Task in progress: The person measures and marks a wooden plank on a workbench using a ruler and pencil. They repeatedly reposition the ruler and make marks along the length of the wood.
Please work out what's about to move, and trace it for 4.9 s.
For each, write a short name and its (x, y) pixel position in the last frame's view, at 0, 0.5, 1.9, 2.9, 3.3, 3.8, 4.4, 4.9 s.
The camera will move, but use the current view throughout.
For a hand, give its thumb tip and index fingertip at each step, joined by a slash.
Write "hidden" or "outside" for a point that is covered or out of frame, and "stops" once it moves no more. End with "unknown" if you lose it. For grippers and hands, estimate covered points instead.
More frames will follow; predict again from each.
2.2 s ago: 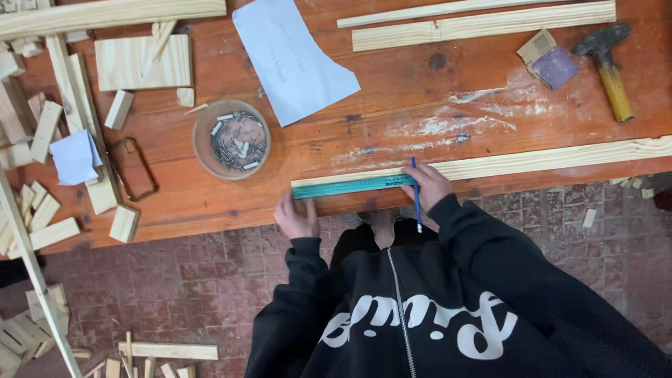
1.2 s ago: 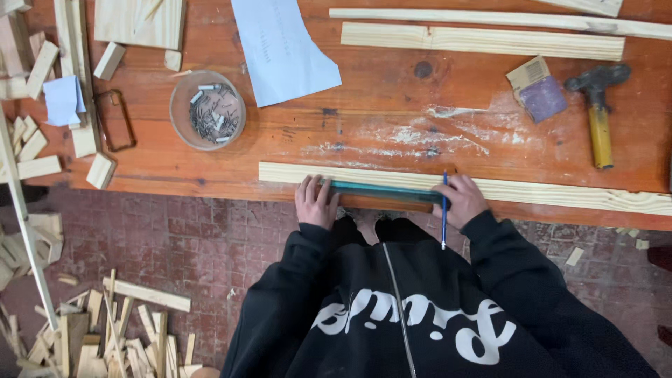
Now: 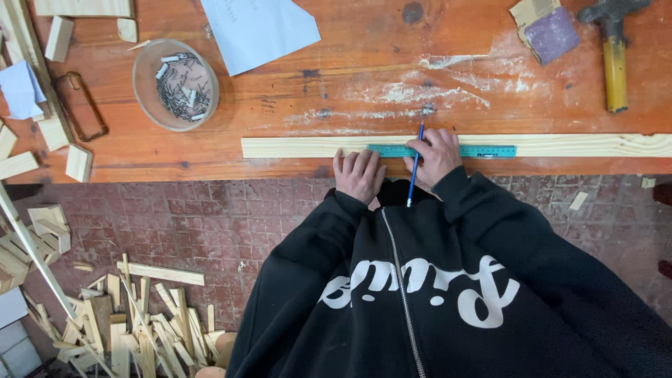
blue pencil: (416, 164) (416, 161) (416, 162) (417, 161) (417, 160) (447, 163) (436, 134) (429, 139)
right hand: (404, 158)/(409, 147) (403, 157)/(411, 146) (404, 157)/(411, 148) (402, 156)/(412, 147) (404, 157)/(411, 147) (419, 140)/(415, 148) (400, 138)/(400, 134) (400, 135)/(402, 130)

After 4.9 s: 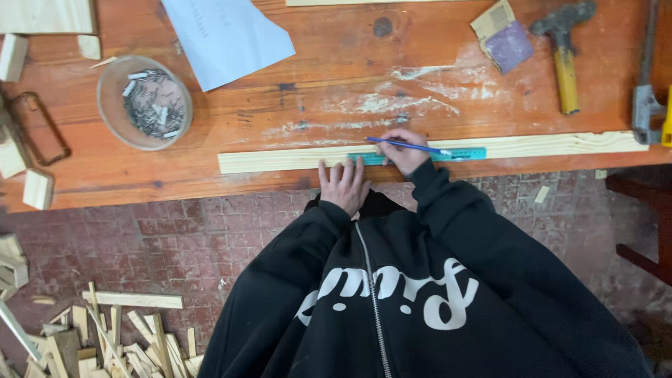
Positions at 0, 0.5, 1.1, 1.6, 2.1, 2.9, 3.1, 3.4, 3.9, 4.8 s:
teal plastic ruler: (417, 156) (418, 156) (416, 156) (416, 156) (417, 155) (416, 157) (413, 156) (402, 167) (366, 164) (363, 172)
blue pencil: (407, 145) (408, 144) (405, 146) (405, 146) (405, 146) (436, 168) (421, 177) (410, 179) (381, 195) (409, 166)
left hand: (368, 180)/(360, 160) (369, 180)/(361, 158) (368, 178)/(360, 159) (367, 178)/(360, 159) (368, 178)/(360, 159) (362, 174)/(356, 158) (358, 172)/(347, 154) (368, 182)/(369, 165) (366, 172)/(363, 153) (366, 177)/(365, 149)
right hand: (379, 143)/(381, 138) (381, 149)/(380, 148) (381, 149)/(380, 150) (380, 148)/(380, 150) (380, 149)/(381, 150) (420, 153)/(421, 155) (410, 167)/(411, 161) (395, 172)/(401, 164) (365, 187)/(368, 184) (383, 156)/(387, 155)

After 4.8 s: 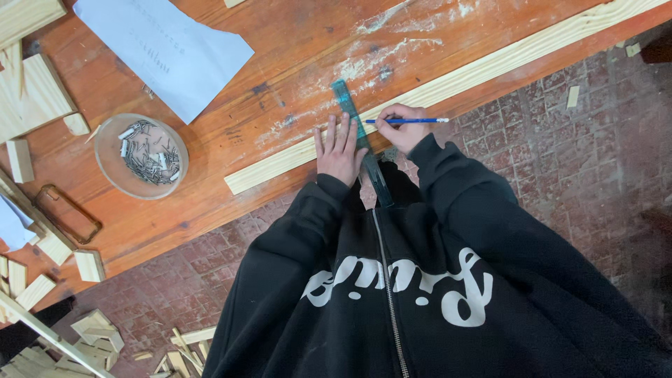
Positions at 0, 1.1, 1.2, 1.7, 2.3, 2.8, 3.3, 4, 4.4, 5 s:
teal plastic ruler: (363, 144) (364, 145) (364, 145) (363, 145) (363, 142) (364, 144) (362, 144) (364, 143) (391, 145) (388, 123)
blue pencil: (406, 121) (401, 125) (399, 128) (405, 139) (394, 112) (383, 88) (406, 111) (383, 157) (391, 153) (388, 134)
left hand: (368, 148)/(356, 120) (369, 150)/(357, 120) (368, 150)/(356, 122) (369, 150)/(356, 121) (369, 148)/(356, 119) (370, 149)/(357, 120) (369, 149)/(355, 121) (349, 149)/(352, 130) (348, 157)/(343, 138) (334, 147)/(335, 142)
right hand: (376, 120)/(380, 118) (371, 122)/(375, 120) (371, 125)/(374, 122) (376, 141)/(381, 148) (373, 124)/(374, 122) (369, 118)/(371, 116) (381, 104)/(373, 103) (361, 161)/(365, 146) (385, 152)/(377, 143) (382, 132)/(375, 125)

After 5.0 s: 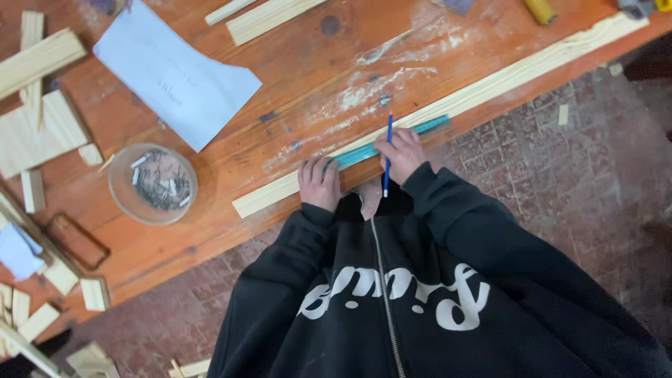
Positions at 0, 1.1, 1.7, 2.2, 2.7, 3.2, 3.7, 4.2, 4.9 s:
teal plastic ruler: (387, 144) (417, 127) (431, 118) (429, 121) (430, 120) (429, 120) (428, 120) (431, 121) (425, 128)
blue pencil: (387, 154) (413, 136) (420, 130) (424, 130) (431, 124) (434, 120) (426, 122) (423, 120) (423, 131)
left hand: (336, 168)/(337, 163) (363, 171)/(366, 159) (380, 165)/(380, 149) (381, 166)/(379, 150) (383, 164)/(381, 150) (382, 164)/(379, 149) (383, 164)/(379, 152) (376, 155)/(372, 141) (372, 165)/(366, 152)
right hand: (382, 152)/(374, 146) (403, 140)/(397, 132) (408, 135)/(405, 127) (409, 137)/(408, 128) (416, 132)/(415, 123) (416, 133)/(416, 118) (416, 134)/(409, 119) (419, 134)/(409, 118) (414, 141)/(413, 129)

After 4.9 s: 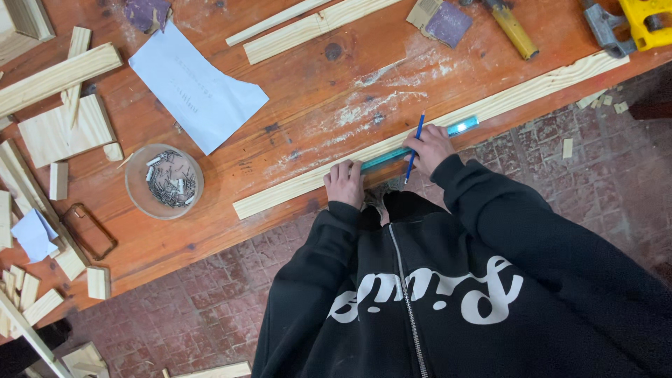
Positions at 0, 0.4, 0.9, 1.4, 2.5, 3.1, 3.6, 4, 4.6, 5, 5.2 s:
teal plastic ruler: (416, 145) (405, 151) (395, 154) (394, 153) (375, 165) (370, 166) (366, 169) (365, 170) (366, 176) (380, 170) (401, 159)
blue pencil: (415, 148) (414, 152) (417, 149) (419, 150) (400, 165) (394, 165) (389, 168) (387, 169) (386, 178) (398, 170) (415, 157)
left hand: (365, 176)/(359, 163) (353, 182)/(347, 171) (342, 176)/(339, 167) (335, 167)/(336, 167) (374, 169)/(369, 173) (367, 175)/(364, 177) (354, 174)/(352, 177) (355, 177)/(355, 178) (355, 181)/(352, 183) (348, 190)/(349, 189) (341, 190)/(339, 194)
right hand: (406, 157)/(405, 146) (404, 160)/(405, 149) (406, 156)/(407, 144) (405, 156)/(407, 144) (386, 170)/(384, 157) (381, 171)/(377, 158) (376, 173)/(371, 161) (373, 174)/(370, 162) (374, 182)/(372, 170) (382, 178)/(385, 163) (399, 167)/(401, 151)

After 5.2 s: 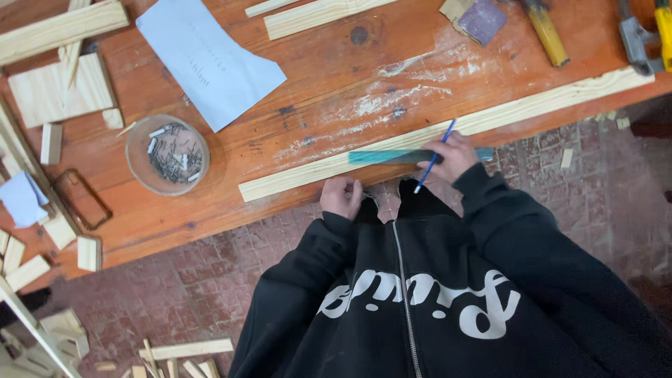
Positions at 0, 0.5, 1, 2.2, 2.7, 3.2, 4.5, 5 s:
teal plastic ruler: (421, 156) (448, 131) stops
blue pencil: (436, 155) (470, 126) (409, 148) (359, 178) (359, 169) (355, 171) (359, 165) (375, 162)
left hand: (357, 182)/(354, 186) (361, 180)/(351, 168) (323, 188)/(315, 179) (313, 197)/(311, 180) stops
right hand: (418, 164)/(422, 148) (455, 135)/(458, 123) (386, 138)/(369, 145) (327, 170)/(331, 166) (326, 166)/(329, 163) (323, 165)/(325, 163) (328, 165)/(330, 163) (335, 164)/(337, 162)

